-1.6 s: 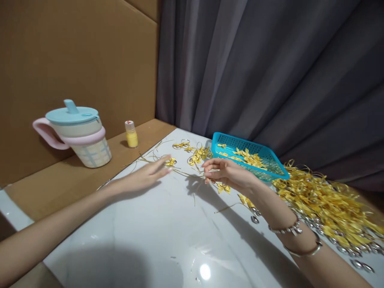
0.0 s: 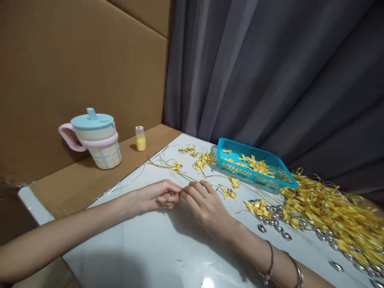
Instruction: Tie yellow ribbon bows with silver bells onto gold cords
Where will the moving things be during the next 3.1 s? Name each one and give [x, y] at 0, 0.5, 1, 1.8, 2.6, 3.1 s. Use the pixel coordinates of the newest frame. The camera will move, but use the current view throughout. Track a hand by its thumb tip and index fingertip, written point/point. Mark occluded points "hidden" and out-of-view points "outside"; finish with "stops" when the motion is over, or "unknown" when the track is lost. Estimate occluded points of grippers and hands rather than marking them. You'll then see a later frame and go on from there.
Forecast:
left hand: [185, 193]/[171, 194] [183, 191]/[187, 200] [183, 194]/[176, 199] [181, 187]/[170, 191] [185, 203]/[183, 219] [174, 177]/[174, 187]
right hand: [188, 199]/[180, 199] [198, 191]/[191, 198] [181, 203]/[186, 202] [191, 179]/[178, 203] [207, 167]/[197, 169] [225, 165]/[212, 165]

